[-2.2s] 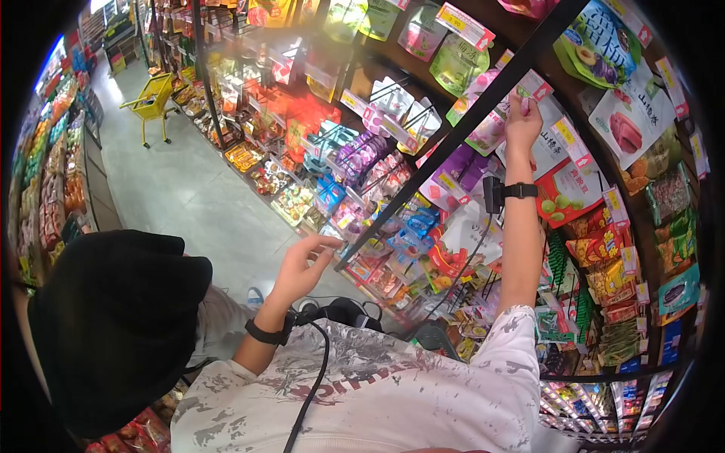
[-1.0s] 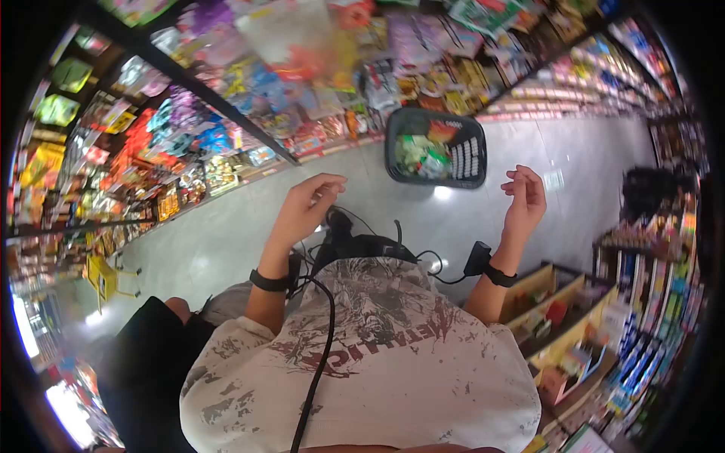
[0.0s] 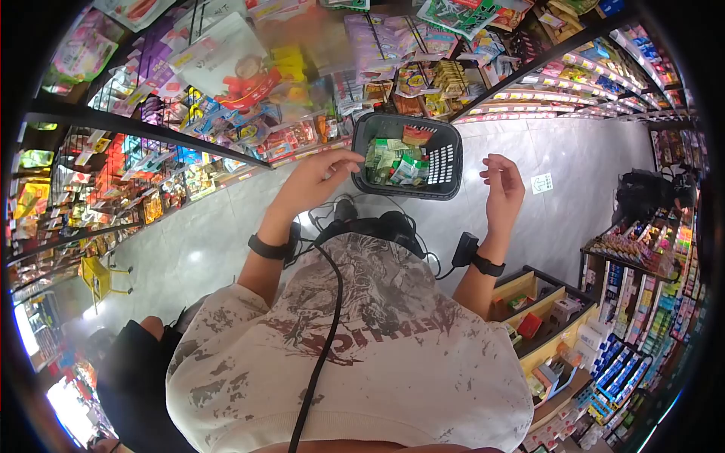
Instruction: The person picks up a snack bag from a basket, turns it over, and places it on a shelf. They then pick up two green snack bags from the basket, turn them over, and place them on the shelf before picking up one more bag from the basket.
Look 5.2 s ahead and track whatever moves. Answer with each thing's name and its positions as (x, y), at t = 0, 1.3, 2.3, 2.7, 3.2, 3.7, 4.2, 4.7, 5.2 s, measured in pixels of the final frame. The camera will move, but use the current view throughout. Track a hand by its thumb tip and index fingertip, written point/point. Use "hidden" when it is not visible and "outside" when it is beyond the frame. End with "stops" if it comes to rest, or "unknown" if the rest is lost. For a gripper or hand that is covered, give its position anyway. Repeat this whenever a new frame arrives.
orange sausage snack bag: (416, 136) (412, 129) (418, 149) (375, 213) (311, 283) (352, 273) (445, 302) (450, 311) (394, 337)
left hand: (350, 168)/(359, 160) (429, 251)/(420, 246) (425, 247)/(414, 230) (370, 236)/(329, 210) (304, 281)/(303, 272) (344, 309)/(333, 278) (426, 341)/(419, 314) (425, 353)/(419, 335) (377, 370)/(367, 353)
right hand: (493, 162)/(490, 155) (418, 141)/(420, 132) (429, 172)/(420, 167) (412, 206)/(396, 211) (339, 260)/(337, 228) (375, 287)/(373, 272) (456, 309)/(451, 296) (459, 322)/(452, 311) (412, 348)/(407, 333)

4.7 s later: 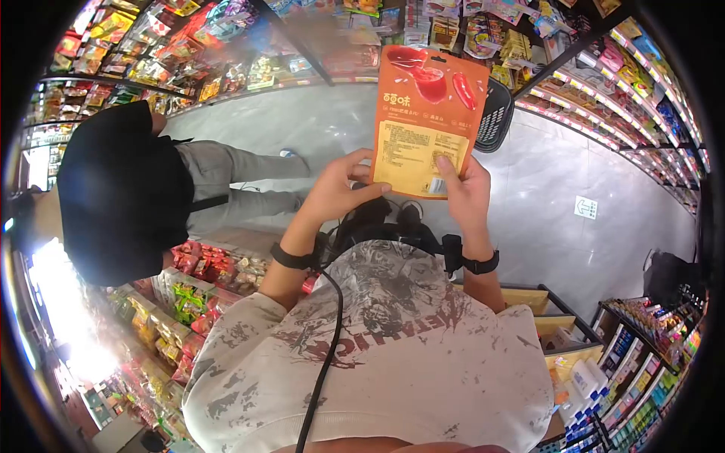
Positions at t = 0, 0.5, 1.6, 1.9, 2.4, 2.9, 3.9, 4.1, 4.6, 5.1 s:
orange sausage snack bag: (428, 121) (350, 95) (225, 68) (231, 35) (255, 10) (190, 40) (185, 39) (195, 30) (180, 32) (175, 43)
left hand: (385, 190)/(386, 162) (315, 173)/(315, 143) (236, 134)/(232, 111) (228, 67)/(209, 57) (243, 30)/(235, 27) (181, 62)/(181, 58) (181, 47)/(179, 46) (192, 34)/(193, 32) (177, 31)/(180, 27) (165, 50)/(167, 47)
right hand: (440, 158)/(437, 151) (363, 131)/(367, 122) (229, 126)/(236, 110) (256, 50)/(256, 49) (275, 24)/(275, 28) (201, 52)/(207, 53) (194, 34)/(194, 30) (206, 21)/(204, 18) (193, 21)/(189, 17) (181, 44)/(183, 40)

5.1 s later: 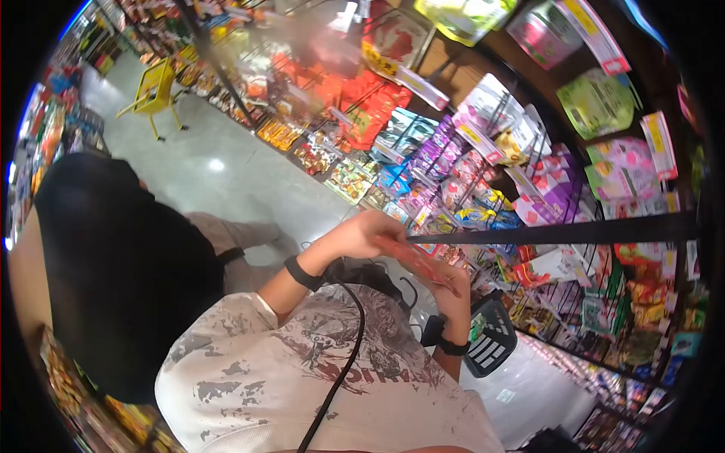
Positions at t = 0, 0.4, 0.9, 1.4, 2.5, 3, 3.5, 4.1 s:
orange sausage snack bag: (417, 263) (430, 274) (453, 314) (450, 326) (356, 357) (358, 366) (345, 346) (335, 206)
left hand: (396, 257)/(398, 248) (402, 284)/(407, 275) (440, 361)/(436, 345) (407, 342)/(377, 307) (347, 407)/(349, 395) (350, 419)/(352, 410) (323, 393)/(324, 386) (244, 273)/(243, 248)
right hand: (420, 276)/(423, 260) (422, 302)/(428, 288) (449, 362)/(455, 345) (466, 373)/(466, 368) (365, 405)/(366, 394) (369, 419)/(366, 415) (341, 387)/(337, 383) (323, 209)/(325, 202)

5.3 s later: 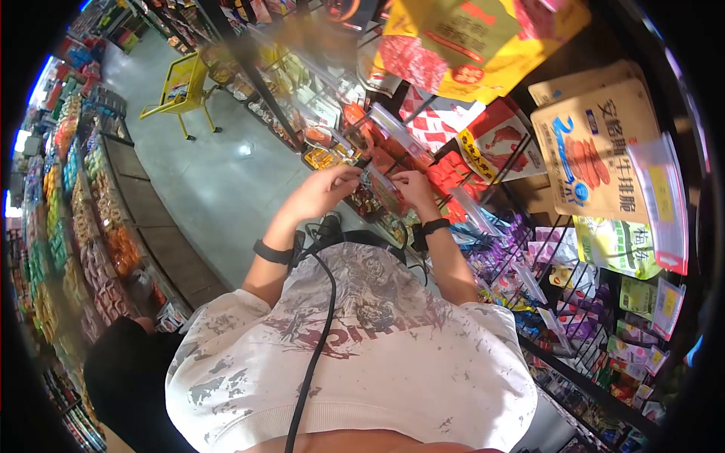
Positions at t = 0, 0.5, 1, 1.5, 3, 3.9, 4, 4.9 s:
orange sausage snack bag: (384, 190) (397, 168) (396, 165) (396, 165) hidden hidden hidden hidden
left hand: (354, 185)/(359, 173) (310, 151)/(318, 143) (304, 163)/(312, 153) (396, 261)/(393, 256) (459, 439)/(456, 438) outside outside outside
right hand: (393, 181)/(393, 178) (394, 172)/(395, 172) (407, 170)/(411, 167) (463, 293)/(464, 288) outside outside outside outside

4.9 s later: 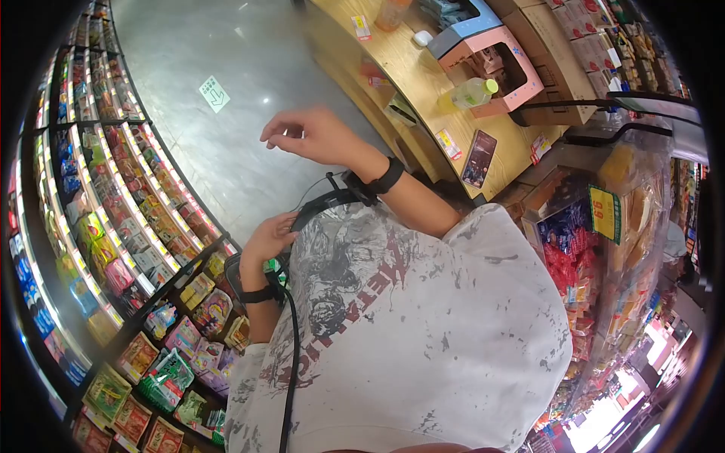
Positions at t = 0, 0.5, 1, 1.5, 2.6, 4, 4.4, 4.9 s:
left hand: (295, 237)/(298, 214) (267, 250)/(266, 228) (254, 311)/(244, 299) (253, 307)/(245, 304) (326, 324)/(322, 326) (330, 331)/(325, 319) (328, 332)/(321, 321) (330, 328)/(319, 317)
right hand: (275, 140)/(268, 138) (204, 187)/(199, 185) (180, 307)/(179, 309) (183, 337)/(186, 340) (262, 398)/(265, 398) (288, 282)/(272, 277) (283, 284)/(277, 285) (281, 279)/(278, 276)

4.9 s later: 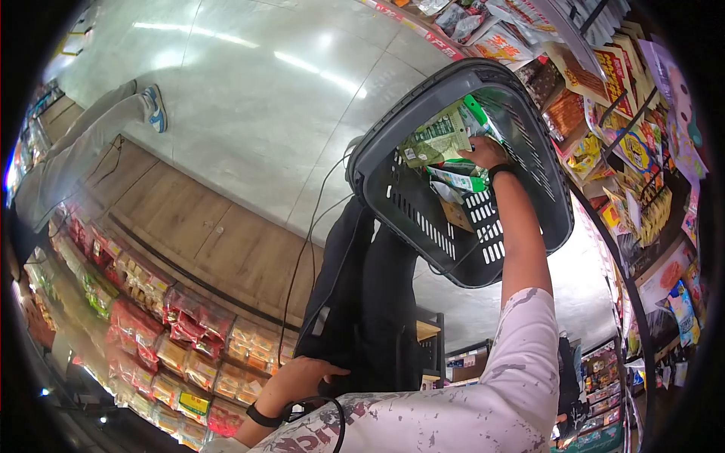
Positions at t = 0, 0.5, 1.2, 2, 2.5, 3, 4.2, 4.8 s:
light green snack bag: (439, 138) (434, 137) (454, 156) hidden outside outside outside outside
left hand: (322, 396)/(348, 371) (325, 390)/(350, 368) (322, 405)/(351, 386) unknown
right hand: (460, 154)/(466, 145) (456, 154)/(464, 149) (479, 180)/(486, 183) outside unknown

